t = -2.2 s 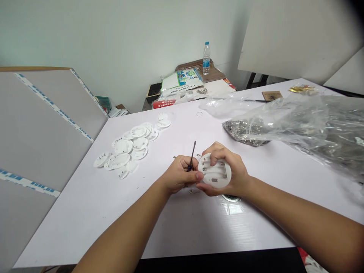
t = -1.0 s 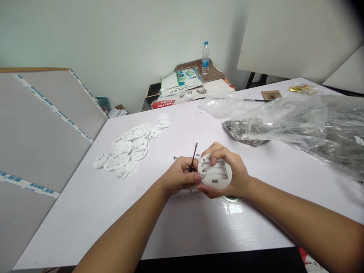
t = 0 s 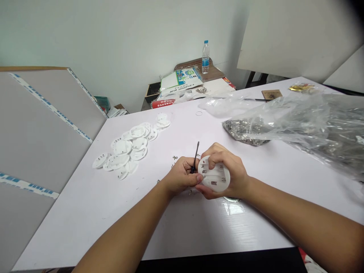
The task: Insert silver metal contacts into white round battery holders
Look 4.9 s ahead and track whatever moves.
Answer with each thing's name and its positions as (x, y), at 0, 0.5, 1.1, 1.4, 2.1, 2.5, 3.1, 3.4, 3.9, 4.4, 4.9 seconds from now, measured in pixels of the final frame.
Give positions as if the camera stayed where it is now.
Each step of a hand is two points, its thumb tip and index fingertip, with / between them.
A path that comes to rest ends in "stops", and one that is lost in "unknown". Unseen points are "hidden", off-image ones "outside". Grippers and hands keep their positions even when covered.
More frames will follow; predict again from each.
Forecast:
small black screwdriver: (196, 157) (195, 156) (189, 169) (194, 171) stops
white round battery holder: (214, 174) (211, 168) (205, 165) stops
left hand: (204, 177)/(199, 176) (204, 168)/(199, 170) (183, 171)/(190, 167) (180, 175)/(193, 169) (181, 171)/(192, 168) (181, 170)/(192, 168) (181, 171)/(192, 168) (181, 171)/(193, 167) (181, 171)/(193, 167) (181, 171)/(193, 168) (184, 172)/(191, 172)
right hand: (199, 188)/(212, 169) (200, 177)/(207, 164) (200, 177)/(204, 164) (200, 175)/(203, 164) stops

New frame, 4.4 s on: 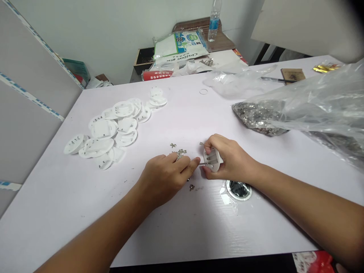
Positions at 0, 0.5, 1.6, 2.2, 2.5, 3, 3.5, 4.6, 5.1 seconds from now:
small black screwdriver: (200, 163) (201, 164) (194, 151) (183, 143) (187, 142) (194, 141) (188, 140) (137, 118) (126, 123)
white round battery holder: (212, 159) (212, 159) (220, 143) (215, 151) (215, 149) (214, 151) (218, 149) hidden hidden
white round battery holder: (127, 125) (127, 125) (127, 125) (127, 125) (127, 125) (127, 125) (127, 125) (127, 125) (146, 130)
left hand: (181, 164)/(196, 160) (185, 166)/(193, 166) (220, 156)/(209, 151) (203, 153)/(196, 151) (203, 151)/(196, 151) (210, 159)/(198, 154) (210, 157)/(196, 153) (153, 122)/(155, 122) (136, 130)/(123, 127)
right hand: (208, 167)/(210, 155) (206, 168)/(211, 155) (233, 128)/(208, 149) (214, 154)/(219, 163) (218, 145)/(216, 163) (220, 140)/(214, 163) (215, 148)/(220, 162) unknown

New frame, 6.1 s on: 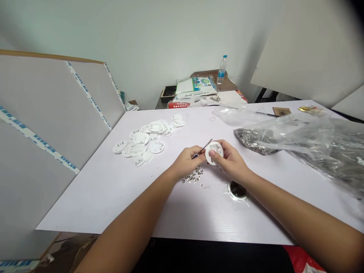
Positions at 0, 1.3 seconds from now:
small black screwdriver: (201, 149) (190, 143)
white round battery holder: (214, 152) (199, 143)
left hand: (211, 153)/(210, 157) (197, 143)/(189, 153)

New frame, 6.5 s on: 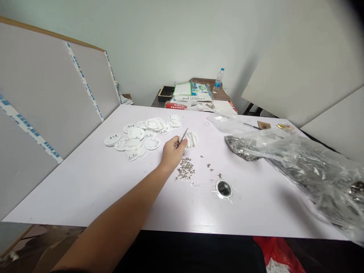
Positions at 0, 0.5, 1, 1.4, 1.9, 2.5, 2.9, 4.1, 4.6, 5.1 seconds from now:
small black screwdriver: (181, 139) (167, 131) (167, 132) (192, 148) (188, 146) (184, 140) (193, 145) stops
white round battery holder: (191, 140) (174, 132) (175, 132) (201, 150) (219, 148) (215, 151) (207, 157) stops
handful of silver metal contacts: hidden hidden (190, 154) (196, 151) (205, 145) stops
small silver metal contact: hidden hidden hidden hidden hidden (192, 146) (202, 151) stops
left hand: (187, 140)/(179, 148) (173, 133)/(167, 143) (173, 133)/(168, 142) (199, 149)/(192, 154) (190, 153)/(188, 151) (193, 145)/(191, 147) (202, 150)/(200, 154) (202, 152)/(200, 155) (202, 153)/(198, 157) (199, 153)/(195, 156)

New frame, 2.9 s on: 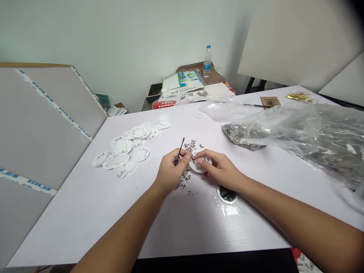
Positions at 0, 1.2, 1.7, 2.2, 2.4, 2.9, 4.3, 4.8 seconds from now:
small black screwdriver: (180, 151) (182, 154) (181, 152) (181, 153) (183, 154) (185, 154) (182, 153) (186, 155)
white round battery holder: (200, 162) (202, 163) (202, 162) (200, 162) (199, 164) (198, 165) (201, 165) (206, 168)
right hand: (198, 161)/(194, 159) (202, 162)/(196, 157) (201, 162)/(196, 157) (201, 163)/(200, 166) (200, 164)/(199, 168) (200, 166)/(201, 170) (202, 160)/(204, 169) (201, 181)/(197, 161)

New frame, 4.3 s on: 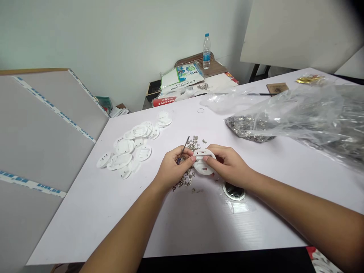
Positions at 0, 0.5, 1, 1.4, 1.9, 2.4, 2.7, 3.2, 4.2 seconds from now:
small black screwdriver: (183, 150) (187, 152) (197, 165) (200, 164) (200, 164) (200, 164) (200, 163) (200, 164) (202, 166)
white round battery holder: (204, 162) (209, 165) (212, 168) stops
left hand: (196, 157)/(194, 157) (190, 154)/(191, 155) (189, 168)/(200, 166) (187, 167)/(199, 165) (185, 165)/(199, 165) (184, 166)/(198, 165) (183, 166)/(199, 164) (184, 167)/(199, 165) (184, 170)/(200, 167)
right hand: (204, 157)/(208, 166) (205, 179)/(199, 157) (211, 180)/(205, 162) stops

